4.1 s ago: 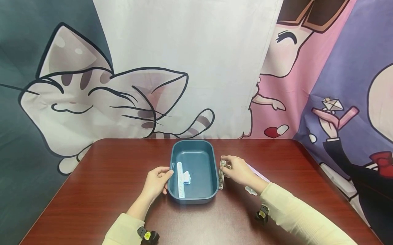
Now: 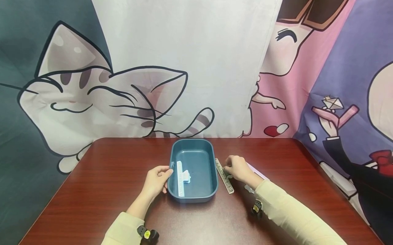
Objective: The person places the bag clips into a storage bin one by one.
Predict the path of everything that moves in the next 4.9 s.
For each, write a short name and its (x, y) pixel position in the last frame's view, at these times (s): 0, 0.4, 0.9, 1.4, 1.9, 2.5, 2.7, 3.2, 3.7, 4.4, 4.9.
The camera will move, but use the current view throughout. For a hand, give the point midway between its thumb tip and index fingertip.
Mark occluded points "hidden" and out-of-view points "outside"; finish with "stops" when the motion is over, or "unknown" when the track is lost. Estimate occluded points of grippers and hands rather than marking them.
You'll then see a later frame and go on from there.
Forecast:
cream and dark patterned bag clip: (225, 176) (225, 176) (226, 176) (226, 175) (225, 173) (225, 171) (225, 172) (225, 171) (224, 170) (223, 169) (220, 168)

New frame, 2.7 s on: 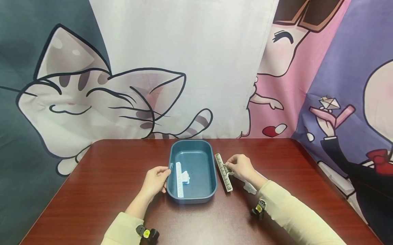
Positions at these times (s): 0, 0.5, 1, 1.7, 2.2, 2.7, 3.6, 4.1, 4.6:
cream and dark patterned bag clip: (224, 172) (224, 171) (223, 170) (222, 169) (219, 168) (216, 168) (210, 168) (206, 169) (204, 170)
right hand: (227, 166) (228, 165) (226, 164) (225, 163) (223, 162) (220, 162) (216, 164) (213, 164) (210, 164)

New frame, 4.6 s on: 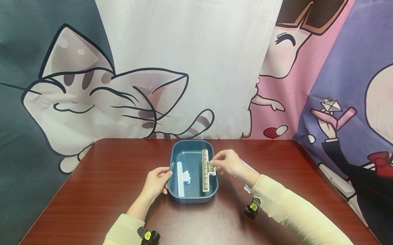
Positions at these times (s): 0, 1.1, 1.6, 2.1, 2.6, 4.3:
cream and dark patterned bag clip: (206, 170) (201, 172) (199, 172) (197, 173) (196, 175) (192, 179)
right hand: (212, 164) (205, 165) (202, 165) (200, 167) (199, 168) (194, 173)

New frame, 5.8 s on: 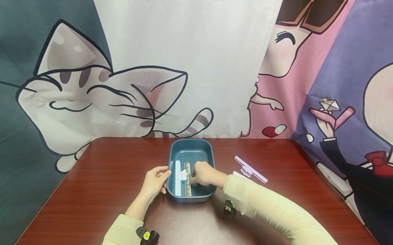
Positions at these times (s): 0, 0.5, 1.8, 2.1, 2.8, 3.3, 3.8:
right hand: (192, 184) (191, 174) (193, 170) (195, 170) (200, 169) (203, 169) (206, 169)

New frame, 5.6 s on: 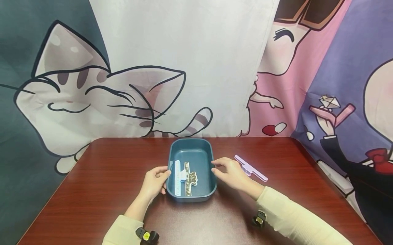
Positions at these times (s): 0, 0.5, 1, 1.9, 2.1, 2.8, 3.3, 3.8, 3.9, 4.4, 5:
right hand: (212, 167) (214, 168) (217, 169) (226, 170) (228, 170) (237, 167) (242, 167) (244, 169) stops

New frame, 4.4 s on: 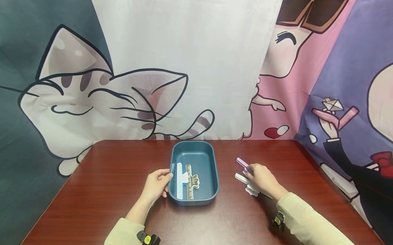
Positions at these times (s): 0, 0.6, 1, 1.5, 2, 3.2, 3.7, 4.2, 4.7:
lilac bag clip: (253, 171) (253, 171) (254, 171) (254, 171) (255, 171) (252, 169) (250, 168) (248, 168) (245, 168)
right hand: (247, 174) (248, 171) (251, 165) (250, 166) (253, 166) (253, 162) stops

